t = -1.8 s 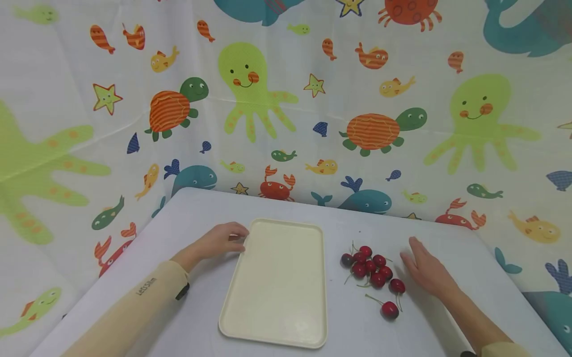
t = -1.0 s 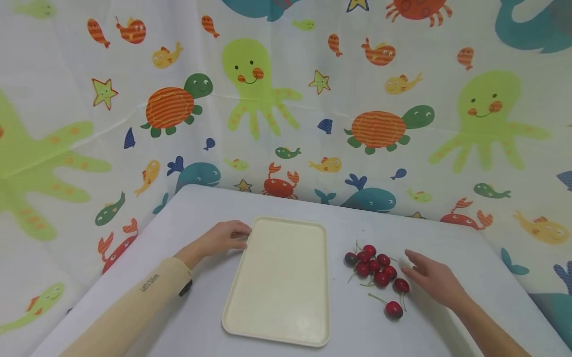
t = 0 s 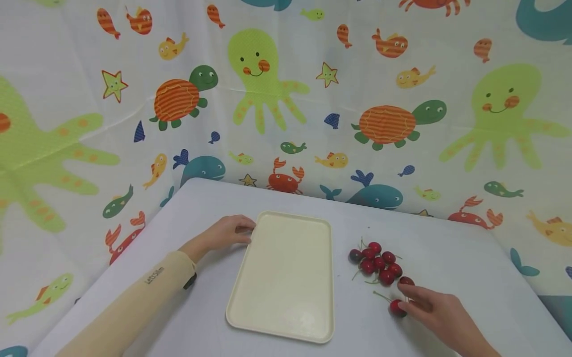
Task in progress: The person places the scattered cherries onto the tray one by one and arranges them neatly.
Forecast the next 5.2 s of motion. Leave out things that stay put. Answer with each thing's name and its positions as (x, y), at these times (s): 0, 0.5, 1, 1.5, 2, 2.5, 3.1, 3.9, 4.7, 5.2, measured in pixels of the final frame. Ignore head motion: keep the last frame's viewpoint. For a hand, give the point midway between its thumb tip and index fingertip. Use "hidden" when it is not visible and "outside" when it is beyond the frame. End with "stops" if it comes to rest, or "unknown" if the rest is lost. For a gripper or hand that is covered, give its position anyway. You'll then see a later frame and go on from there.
red cherry with stem: (397, 308) (395, 308) (392, 307) (388, 304) (366, 280) (335, 260) (314, 243) (294, 235) (282, 225) (275, 225)
right hand: (394, 300) (390, 309) (387, 312) (381, 309) (359, 281) (327, 261) (306, 242) (286, 232) (274, 223) (269, 223)

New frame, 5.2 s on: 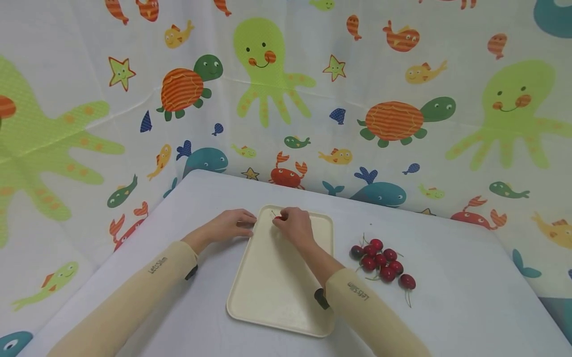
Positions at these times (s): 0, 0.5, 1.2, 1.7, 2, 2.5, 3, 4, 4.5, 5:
right hand: (271, 217) (268, 218) (264, 221) (264, 222) (264, 224) (270, 215) (278, 220) (302, 237) (343, 249) (379, 248)

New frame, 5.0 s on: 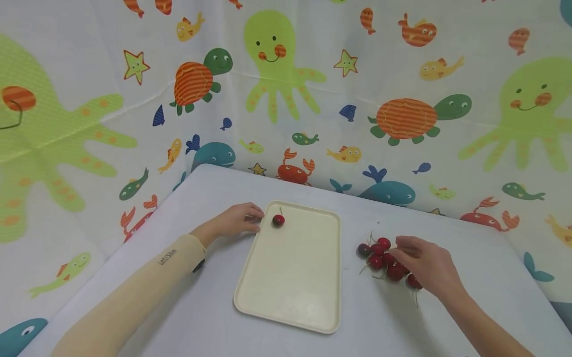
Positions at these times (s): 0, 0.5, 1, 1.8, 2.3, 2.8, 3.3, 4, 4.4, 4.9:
red cherry with stem: (414, 282) (414, 282) (414, 282) (415, 282) (415, 282) (417, 280) (415, 267) (394, 242) (377, 234) (351, 224)
right hand: (388, 247) (414, 251) (415, 266) (409, 279) (409, 281) (411, 280) (408, 268) (388, 239) (371, 231) (345, 221)

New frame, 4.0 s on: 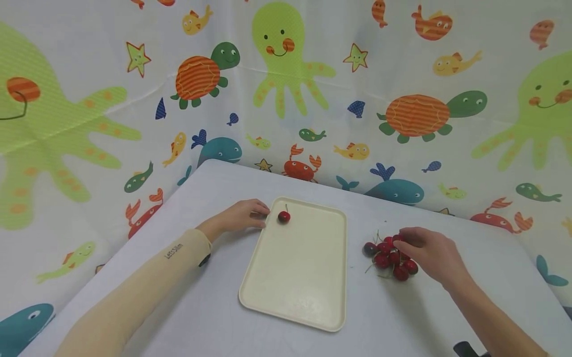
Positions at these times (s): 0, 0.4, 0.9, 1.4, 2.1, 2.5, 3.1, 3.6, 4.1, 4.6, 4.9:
red cherry with stem: (399, 241) (381, 232) (356, 222) (328, 213) (304, 221) stops
right hand: (393, 239) (376, 230) (350, 219) (321, 213) (295, 224) (292, 227) (294, 223) (315, 217) (335, 226) (361, 241) (376, 252)

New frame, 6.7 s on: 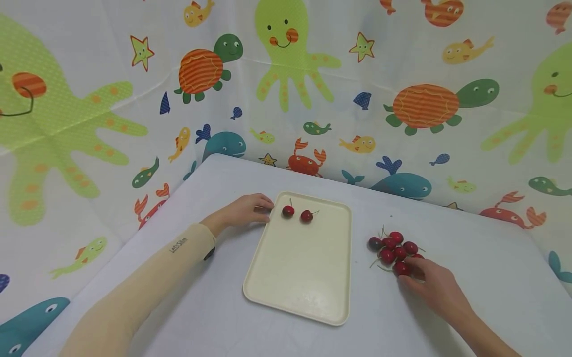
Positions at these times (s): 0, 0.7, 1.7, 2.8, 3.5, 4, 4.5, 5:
red cherry with stem: (402, 269) (400, 257) (363, 229) (337, 223) (335, 224) stops
right hand: (398, 274) (394, 262) (359, 230) (333, 225) (328, 226) (326, 228) (326, 229) (329, 224)

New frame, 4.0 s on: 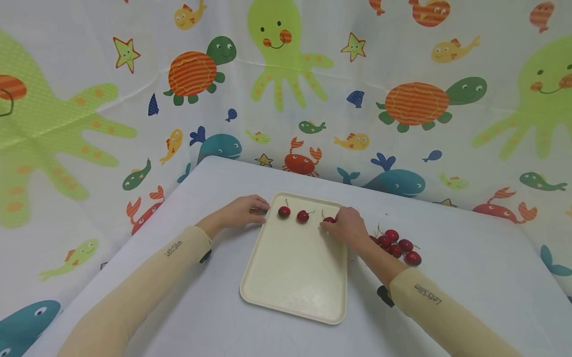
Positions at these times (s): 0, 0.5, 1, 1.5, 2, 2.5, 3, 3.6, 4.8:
right hand: (322, 226) (322, 228) (325, 223) (338, 224) (362, 230) (381, 237) (404, 245) (412, 259) (408, 258)

